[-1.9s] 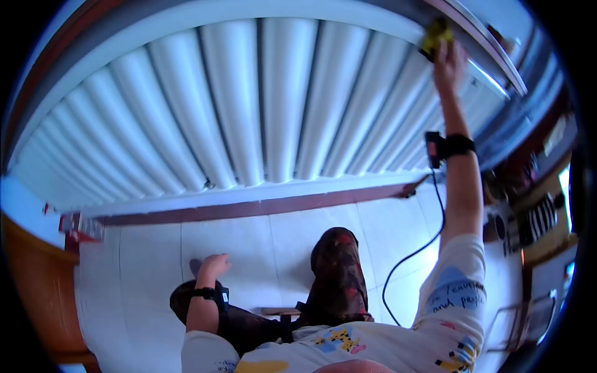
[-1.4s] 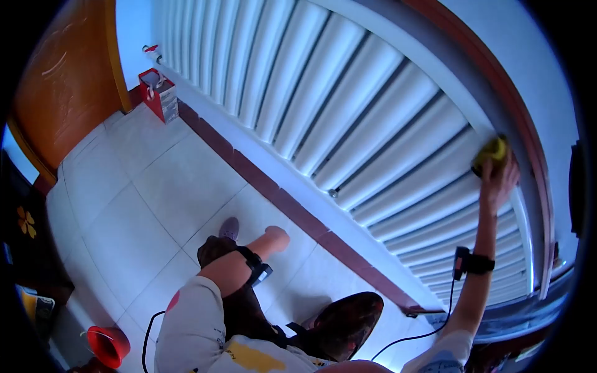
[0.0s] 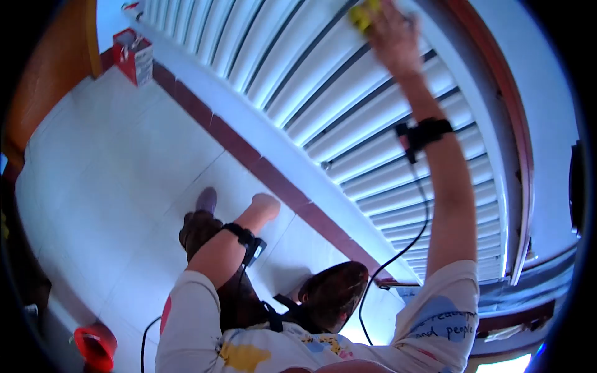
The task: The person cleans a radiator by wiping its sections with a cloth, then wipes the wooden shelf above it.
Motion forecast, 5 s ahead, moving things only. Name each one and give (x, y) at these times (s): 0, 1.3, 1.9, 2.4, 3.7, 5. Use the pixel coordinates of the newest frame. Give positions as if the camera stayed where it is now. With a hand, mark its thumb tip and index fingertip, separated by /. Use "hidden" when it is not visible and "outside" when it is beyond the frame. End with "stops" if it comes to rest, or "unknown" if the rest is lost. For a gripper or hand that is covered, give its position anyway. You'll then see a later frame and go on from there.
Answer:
yellow cleaning cloth with black trim: (365, 17) (397, 40) (297, 145) (443, 76) (369, 74) (329, 238)
left hand: (270, 212)/(270, 210) (269, 208)/(269, 207) (275, 205)/(275, 207) (267, 210)/(267, 211) (278, 208)/(275, 201) (307, 224)/(307, 210)
right hand: (375, 40)/(370, 11) (408, 54)/(406, 36) (306, 157)/(295, 151) (452, 92)/(443, 72) (381, 88)/(378, 66) (345, 237)/(334, 233)

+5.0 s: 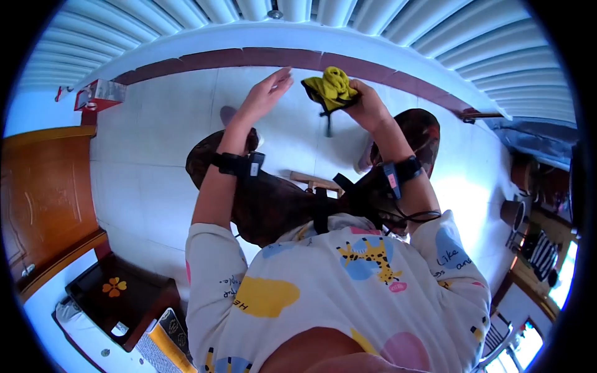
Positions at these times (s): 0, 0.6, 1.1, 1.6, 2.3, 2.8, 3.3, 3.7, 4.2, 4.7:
yellow cleaning cloth with black trim: (331, 90) (306, 83) (348, 77) hidden (291, 3) outside hidden (328, 21) outside hidden
left hand: (292, 89)/(287, 73) (307, 78)/(291, 67) (320, 69)/(301, 52) unknown
right hand: (350, 80)/(335, 80) (339, 60)/(330, 59) (341, 73)/(343, 59) (392, 49)/(382, 42) (378, 63)/(367, 58) (379, 70)/(368, 63) (377, 66)/(366, 61) (371, 68)/(362, 62) (393, 52)/(382, 47) (406, 53)/(397, 47)

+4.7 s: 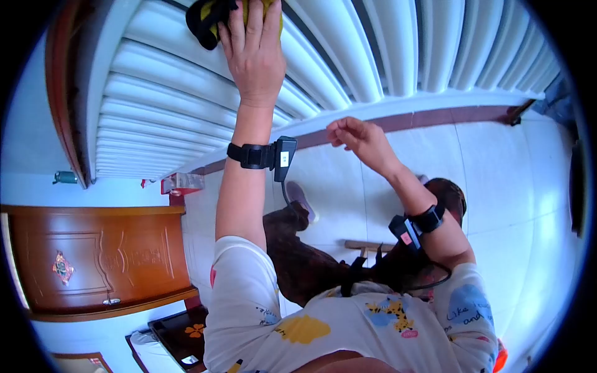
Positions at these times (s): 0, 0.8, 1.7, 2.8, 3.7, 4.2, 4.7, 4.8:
yellow cleaning cloth with black trim: (224, 17) (338, 137) (351, 57) hidden (302, 157) (301, 184) (98, 114) (111, 115)
left hand: (273, 23)/outside (333, 111)/(341, 106) (361, 81)/(379, 61) outside (293, 143)/(288, 138) (285, 178)/(297, 170) (232, 186)/(240, 177) (230, 186)/(236, 178)
right hand: (340, 132)/(334, 129) (387, 85)/(378, 80) (414, 82)/(406, 74) (447, 82)/(439, 71) (379, 82)/(369, 79) (303, 172)/(300, 171) (121, 118)/(100, 122) (132, 128)/(117, 125)

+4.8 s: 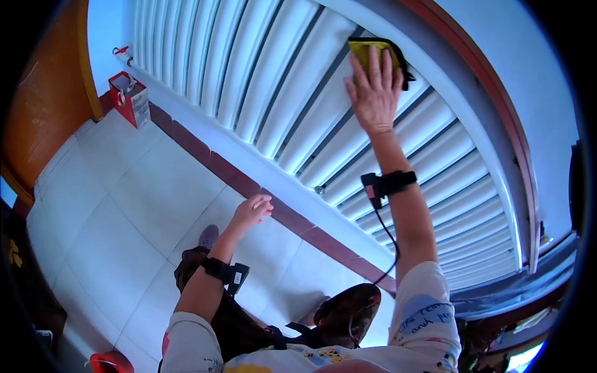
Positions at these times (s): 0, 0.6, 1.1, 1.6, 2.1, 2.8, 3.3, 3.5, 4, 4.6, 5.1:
yellow cleaning cloth with black trim: (376, 59) (280, 161) (309, 50) (261, 145) (259, 50) (247, 73) (222, 72) (218, 115) (266, 159) (355, 84) (295, 146)
left hand: (268, 201)/(271, 198) (251, 195)/(255, 191) (262, 199)/(263, 194) (253, 221)/(250, 217) (253, 224)/(253, 221) (254, 227)/(256, 223) (255, 225)/(255, 222) (254, 226)/(255, 222) (256, 227)/(251, 219) stops
right hand: (347, 78)/(352, 55) (288, 182)/(275, 172) (301, 65)/(296, 42) (271, 156)/(256, 149) (254, 55)/(253, 36) (256, 85)/(242, 71) (219, 78)/(217, 63) (221, 124)/(214, 116) (275, 174)/(262, 163) (374, 95)/(359, 81) (304, 164)/(286, 152)

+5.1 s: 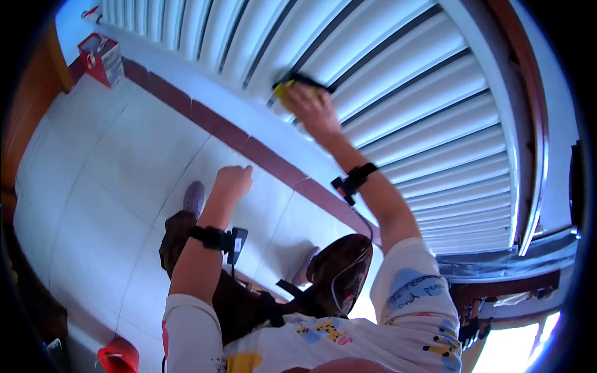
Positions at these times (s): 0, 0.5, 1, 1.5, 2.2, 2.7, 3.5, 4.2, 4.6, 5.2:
yellow cleaning cloth with black trim: (297, 89) (350, 73) (351, 68) (297, 120) (299, 192) (289, 205) (287, 177) (476, 48) outside (463, 60)
left hand: (250, 183)/(245, 173) (250, 183)/(245, 173) (257, 184)/(254, 170) (254, 184)/(250, 174) (295, 178)/(292, 170) (295, 192)/(295, 182) (311, 203)/(324, 184) (282, 187)/(293, 161) (278, 189)/(293, 163) (266, 189)/(276, 165)
right hand: (306, 111)/(285, 96) (358, 94)/(347, 83) (348, 93)/(344, 76) (302, 143)/(292, 130) (328, 187)/(307, 183) (303, 196)/(290, 190) (316, 177)/(298, 169) (461, 61)/(471, 28) outside (483, 84)/(494, 60)

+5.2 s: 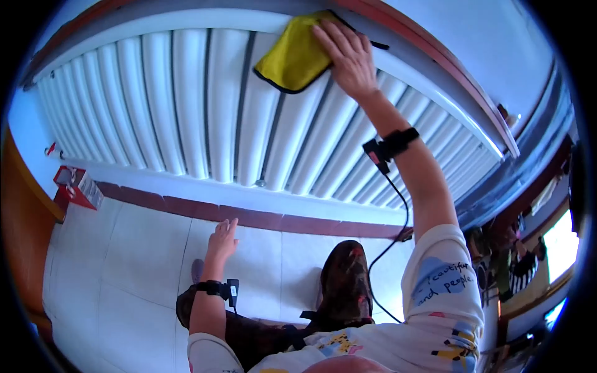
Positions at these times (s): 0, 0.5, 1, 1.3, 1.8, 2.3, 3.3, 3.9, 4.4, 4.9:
yellow cleaning cloth with black trim: (297, 53) (453, 122) (407, 98) (433, 111) (252, 46) (121, 60) (157, 73) (176, 164) (176, 157) (179, 153)
left hand: (237, 241)/(235, 220) (234, 256)/(232, 235) (237, 258)/(234, 240) (229, 266)/(224, 251) (229, 257)/(230, 251) (228, 251)/(224, 241) (226, 251)/(220, 243) (223, 252)/(220, 244) (221, 248)/(222, 245) (224, 251)/(221, 245)
right hand: (333, 54)/(315, 29) (459, 128)/(466, 111) (416, 108)/(415, 86) (435, 116)/(440, 99) (280, 43)/(250, 24) (139, 45)/(120, 37) (184, 60)/(157, 55) (189, 161)/(175, 150) (188, 148)/(174, 141) (199, 146)/(178, 137)

